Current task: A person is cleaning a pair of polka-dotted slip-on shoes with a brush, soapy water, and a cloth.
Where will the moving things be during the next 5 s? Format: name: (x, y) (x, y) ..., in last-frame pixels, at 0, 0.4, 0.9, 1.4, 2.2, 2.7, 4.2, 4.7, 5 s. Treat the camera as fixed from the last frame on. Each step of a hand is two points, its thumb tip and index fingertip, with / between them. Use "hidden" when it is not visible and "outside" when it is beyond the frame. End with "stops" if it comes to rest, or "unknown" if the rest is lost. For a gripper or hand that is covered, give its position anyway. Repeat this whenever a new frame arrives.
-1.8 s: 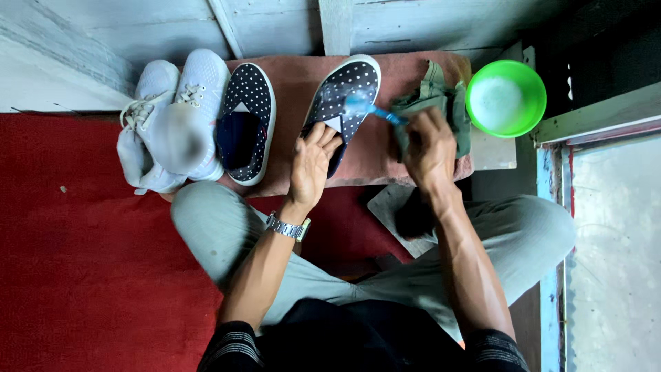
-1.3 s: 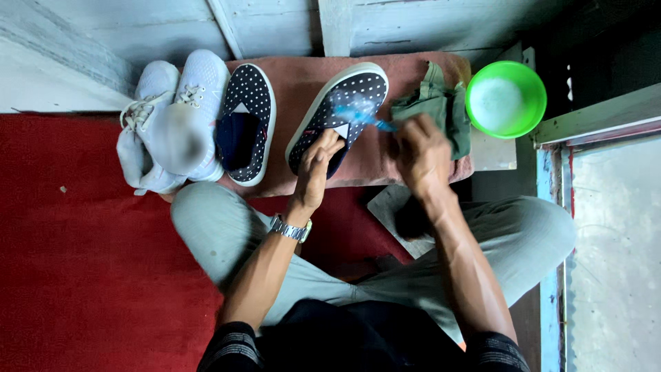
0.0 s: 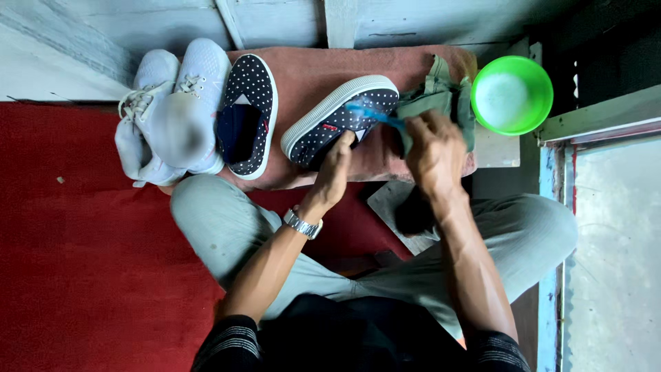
blue toothbrush: (380, 117) (360, 127) (382, 111) (512, 91) (499, 113) (371, 122) (357, 127) (365, 119) (360, 120)
left hand: (348, 142)/(356, 127) (301, 125)/(344, 108) (297, 126)/(338, 108) (297, 123)/(335, 105) (300, 121)/(336, 103) stops
right hand: (416, 127)/(408, 131) (394, 137)/(386, 143) (410, 123)/(403, 129) (532, 124)/(527, 121) (517, 132)/(507, 137) (396, 143)/(391, 128) (393, 135)/(381, 138) (395, 122)/(389, 127) (389, 121)/(382, 126)

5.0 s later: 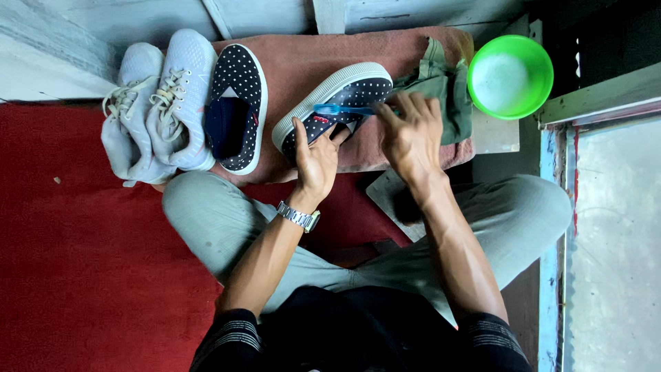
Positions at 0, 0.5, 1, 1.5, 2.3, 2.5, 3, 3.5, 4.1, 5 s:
navy polka-dot slip-on shoe: (332, 107) (331, 107) (331, 106) (326, 109) (327, 106) (330, 104) (331, 102) (327, 101) (323, 100) (303, 103)
blue toothbrush: (351, 110) (366, 93) (366, 96) (342, 116) (373, 93) (461, 63) (498, 95) (508, 106) stops
dark green cloth: (438, 90) (438, 90) (438, 90) (438, 90) (438, 90) (438, 90) (438, 90) (438, 90) (409, 107) (333, 74)
left hand: (291, 117)/(330, 96) (290, 116)/(329, 95) (289, 116)/(328, 94) (288, 117)/(326, 94) (284, 113)/(325, 89) (284, 114)/(327, 93) (287, 113)/(328, 93) (292, 96)/(327, 92) (288, 85)/(318, 97) (268, 89)/(321, 78)
right hand: (382, 110)/(375, 115) (408, 92)/(392, 96) (406, 92)/(393, 101) (381, 113)/(372, 121) (417, 98)/(402, 102) (485, 98)/(478, 90) (505, 121)/(513, 111) (440, 151)/(474, 138) (423, 116)/(448, 111) (337, 115)/(325, 96)

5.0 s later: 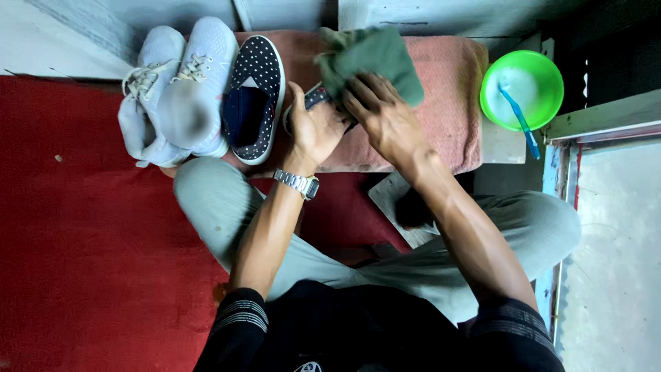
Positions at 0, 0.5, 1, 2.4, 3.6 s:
navy polka-dot slip-on shoe: (322, 97) (347, 93) (340, 92) (340, 77) (343, 84)
dark green cloth: (372, 65) (413, 138) (403, 57) (406, 80) (434, 180)
left hand: (289, 81)/(342, 75) (282, 79)/(335, 83) (296, 76)/(349, 76) (326, 54)/(359, 66) (276, 83)/(335, 67)
right hand: (355, 111)/(344, 92) (400, 160)/(379, 147) (400, 89)/(377, 49) (370, 110)/(366, 82) (394, 161)/(386, 125)

